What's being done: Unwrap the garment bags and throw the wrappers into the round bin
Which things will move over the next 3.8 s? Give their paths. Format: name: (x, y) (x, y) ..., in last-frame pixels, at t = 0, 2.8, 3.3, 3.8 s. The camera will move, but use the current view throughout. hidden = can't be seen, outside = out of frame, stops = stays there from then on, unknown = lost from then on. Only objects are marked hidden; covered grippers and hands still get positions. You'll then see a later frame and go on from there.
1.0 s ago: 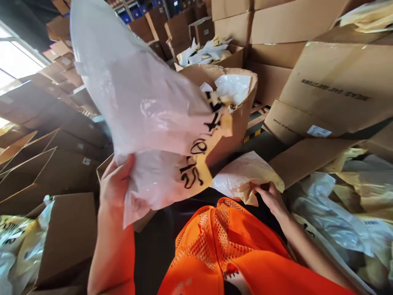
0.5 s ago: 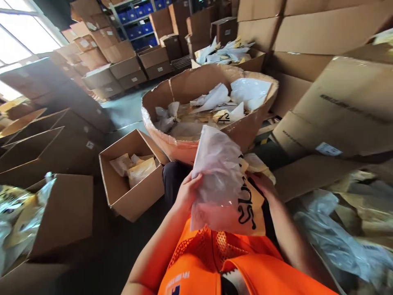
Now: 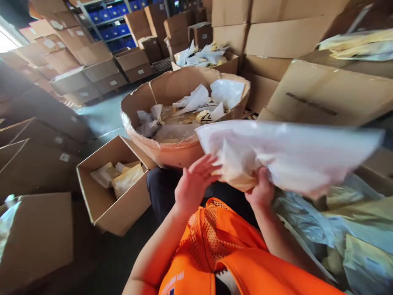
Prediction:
yellowish garment bag: hidden hidden (177, 133) (183, 108)

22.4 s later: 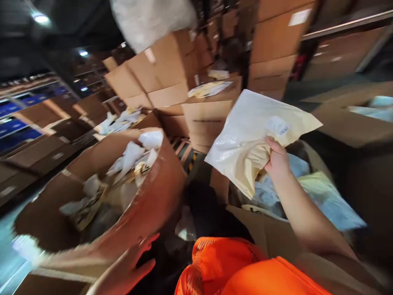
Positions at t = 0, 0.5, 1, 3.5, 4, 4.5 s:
bunch of white bags printed beauty: hidden hidden hidden (107, 246) (106, 245) (117, 219)

